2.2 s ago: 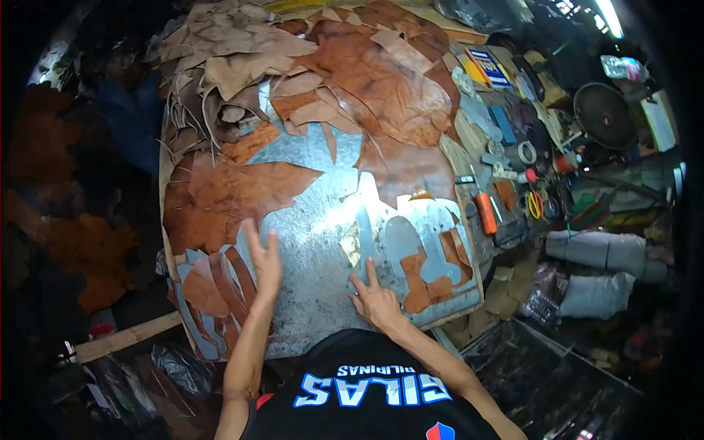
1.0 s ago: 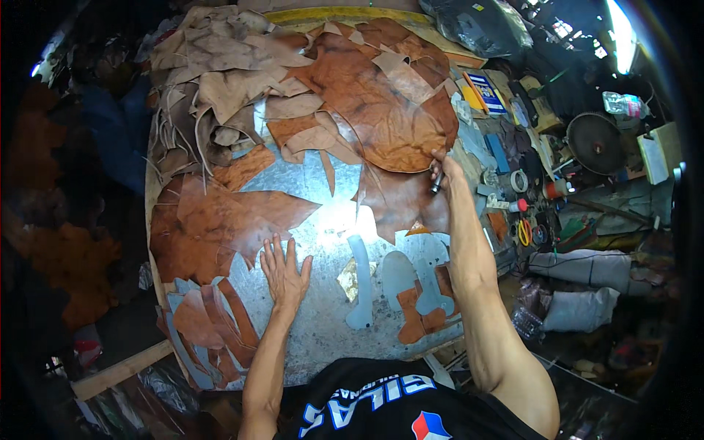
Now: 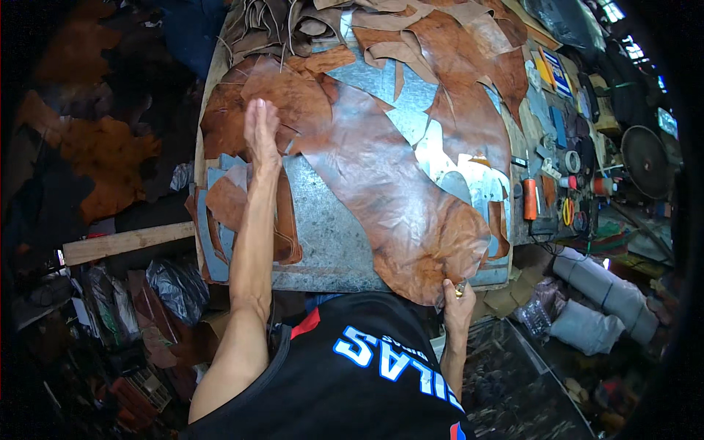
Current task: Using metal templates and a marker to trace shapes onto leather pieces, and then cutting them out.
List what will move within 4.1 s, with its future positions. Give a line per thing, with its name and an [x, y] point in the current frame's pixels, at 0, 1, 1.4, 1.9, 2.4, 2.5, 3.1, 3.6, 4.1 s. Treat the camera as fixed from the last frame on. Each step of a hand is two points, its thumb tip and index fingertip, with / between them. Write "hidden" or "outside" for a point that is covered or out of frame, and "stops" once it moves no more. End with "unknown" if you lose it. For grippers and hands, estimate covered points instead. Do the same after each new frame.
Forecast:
large brown leather piece with rounded end: [391, 198] [369, 132] [352, 156] [354, 169] [360, 171] stops
long curved metal template: [422, 182] [422, 182] [410, 225] [430, 249] [436, 259] [436, 259] [438, 276] [415, 252] [407, 248]
small cutting knife: [460, 289] hidden hidden hidden hidden hidden [455, 328] [446, 308] [461, 289]
left hand: [268, 100]/[270, 96] [344, 231]/[344, 222] [364, 246]/[366, 253] [377, 276]/[375, 289] [360, 245]/[343, 200] [358, 242]/[340, 194] [367, 261]/[356, 219] [372, 295]/[371, 263] [309, 248]/[280, 225]
right hand: [446, 279]/[445, 279] [501, 62]/[501, 42] [406, 240]/[407, 222] [416, 286]/[416, 264] [420, 304]/[441, 273] [418, 305]/[440, 273] [452, 323]/[454, 316] [437, 301]/[435, 294] [451, 281]/[450, 276]

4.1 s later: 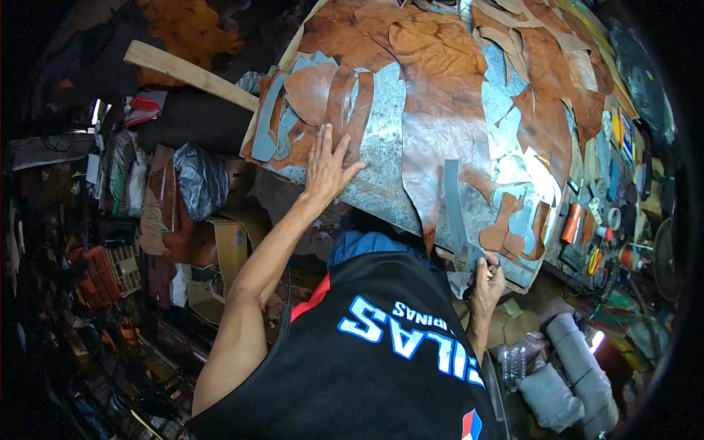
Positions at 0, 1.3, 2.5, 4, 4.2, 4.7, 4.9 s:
large brown leather piece with rounded end: [442, 115] [442, 115] [442, 115] [443, 113] [435, 118] [433, 114] [440, 86]
long curved metal template: [453, 209] [486, 194] [523, 236] [462, 184] [464, 189] [456, 196] [453, 184]
small cutting knife: [487, 273] [477, 271] [474, 294] [453, 248] [457, 246] [450, 256] [451, 251]
left hand: [361, 168]/[345, 135] [423, 182]/[422, 155] [461, 194]/[465, 154] [415, 141]/[405, 152] [409, 79]/[400, 76] [437, 37]/[428, 34] [426, 2]/[423, 3]
right hand: [482, 260]/[481, 256] [466, 256]/[465, 248] [480, 272]/[485, 264] [451, 231]/[449, 231] [446, 239]/[445, 240] [441, 245]/[439, 247] [442, 239]/[440, 240]

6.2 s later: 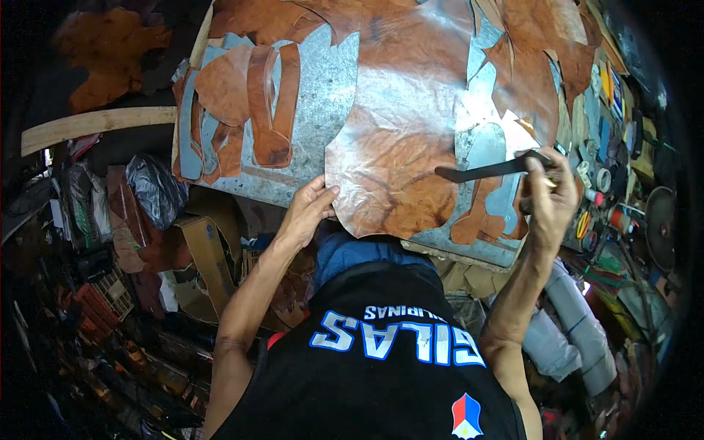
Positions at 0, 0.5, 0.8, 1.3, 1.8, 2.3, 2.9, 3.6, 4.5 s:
large brown leather piece with rounded end: [405, 121] [400, 121] [372, 127] [372, 126] [372, 131] [377, 126] [401, 109] [403, 117] [403, 117]
long curved metal template: [489, 170] [494, 159] [489, 161] [477, 159] [477, 162] [476, 159] [486, 144] [541, 155] [434, 203]
small cutting knife: [547, 184] [514, 161] [510, 157] [497, 154] [499, 149] [495, 148] [503, 155] [553, 188] [446, 243]
left hand: [336, 188]/[343, 181] [328, 178]/[331, 153] [302, 171]/[303, 157] [311, 144]/[312, 124] [317, 139]/[320, 123] [321, 134]/[320, 119] [331, 147]/[333, 135] [326, 176]/[317, 148] [364, 55]/[375, 36]
right hand: [531, 161]/[532, 152] [506, 154]/[503, 146] [501, 155]/[505, 142] [491, 152]/[497, 142] [493, 148]/[498, 141] [476, 146]/[500, 139] [489, 148]/[493, 149] [539, 169]/[545, 160] [432, 238]/[432, 241]

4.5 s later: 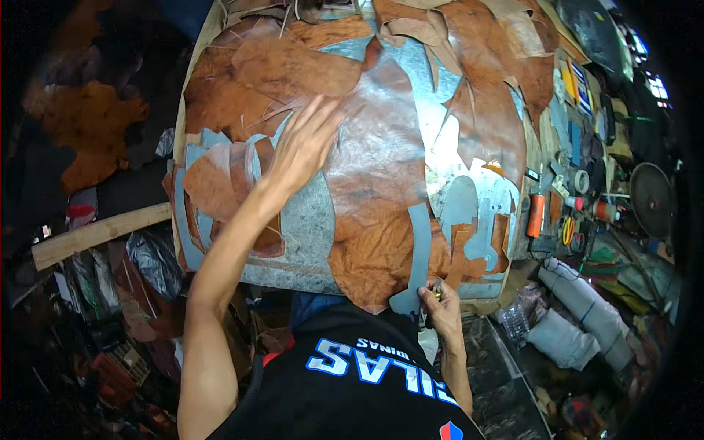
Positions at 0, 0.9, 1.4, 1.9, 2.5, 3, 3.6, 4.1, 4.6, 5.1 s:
large brown leather piece with rounded end: [377, 181] [381, 185] [434, 144] [368, 153] [365, 168] [353, 143] [353, 143] [353, 143] [353, 143] [362, 147]
long curved metal template: [419, 258] [411, 273] [588, 122] [487, 162] [438, 232] [425, 230] [423, 235] [415, 220] [425, 202] [429, 199]
small cutting knife: [435, 293] [421, 304] [446, 280] [478, 245] [458, 285] [455, 283] [437, 283] [423, 282] [443, 258] hidden
left hand: [333, 136]/[341, 116] [392, 55]/[400, 48] [243, 120]/[250, 113] [355, 245]/[351, 254] [374, 263]/[382, 294] [355, 218]/[348, 189] [378, 272]/[379, 260] [392, 255]/[383, 246] [352, 185]/[344, 163] [362, 188]/[343, 153]
right hand: [421, 290]/[422, 293] [408, 300]/[407, 301] [599, 176]/[601, 177] [497, 194]/[491, 188] [450, 272]/[449, 265] [444, 274]/[445, 267] [451, 243]/[447, 216] [406, 278]/[405, 271] [434, 253]/[439, 245] [432, 252]/[446, 240]

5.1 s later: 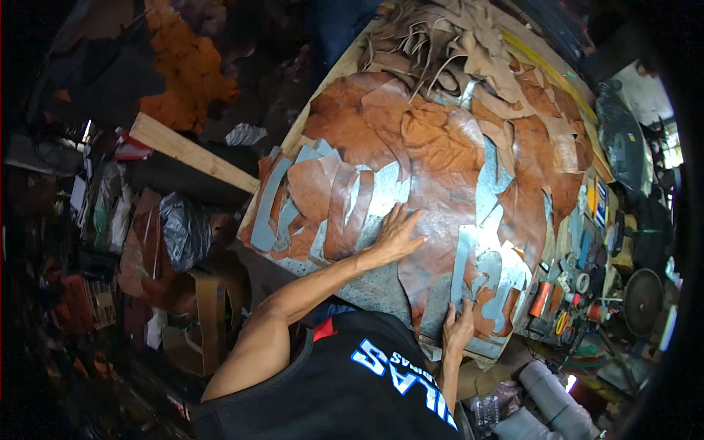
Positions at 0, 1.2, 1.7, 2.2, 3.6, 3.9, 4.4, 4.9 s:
large brown leather piece with rounded end: [440, 203] [376, 107] [363, 103] stops
angular brown leather offcut: hidden [522, 153] [522, 153] [534, 156] [405, 199] [399, 196] [407, 194] [423, 268]
small cutting knife: hidden hidden hidden hidden [493, 230] [493, 222] [497, 236] [455, 368]
left hand: [420, 238]/[414, 207] [350, 116]/[332, 109] [496, 160]/[489, 153] [532, 121]/[528, 121] [353, 191]/[350, 193] [352, 188]/[351, 191] [361, 169]/[367, 164] [406, 183]/[403, 170]
right hand: [454, 306]/[466, 299] [451, 303]/[463, 297] [440, 308]/[455, 299] [438, 307]/[452, 298] [474, 239]/[487, 235] [473, 230]/[485, 235] [484, 238]/[490, 240] [452, 357]/[455, 359]

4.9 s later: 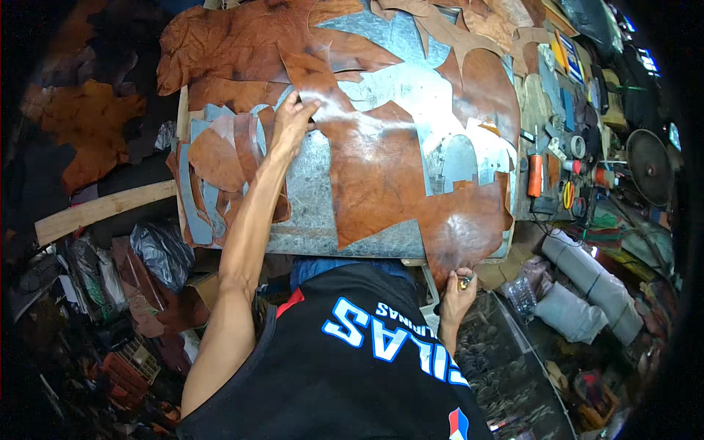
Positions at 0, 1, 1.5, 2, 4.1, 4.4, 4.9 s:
angular brown leather offcut: [385, 181] [377, 172] [363, 163] [371, 108] [369, 150] [379, 152] [379, 152]
small cutting knife: [462, 283] [463, 282] hidden hidden [442, 270] [441, 271] [442, 276]
left hand: [317, 101]/[311, 89] [305, 63]/[306, 57] [206, 170]/[208, 157] [383, 272]/[386, 269] [339, 193]/[345, 174] [355, 183]/[357, 167] [438, 178]/[455, 157]
right hand: [454, 271]/[458, 271] [456, 273]/[459, 271] [595, 150]/[594, 136] outside [432, 263]/[439, 256] [435, 261]/[440, 254] [437, 275]/[442, 267]

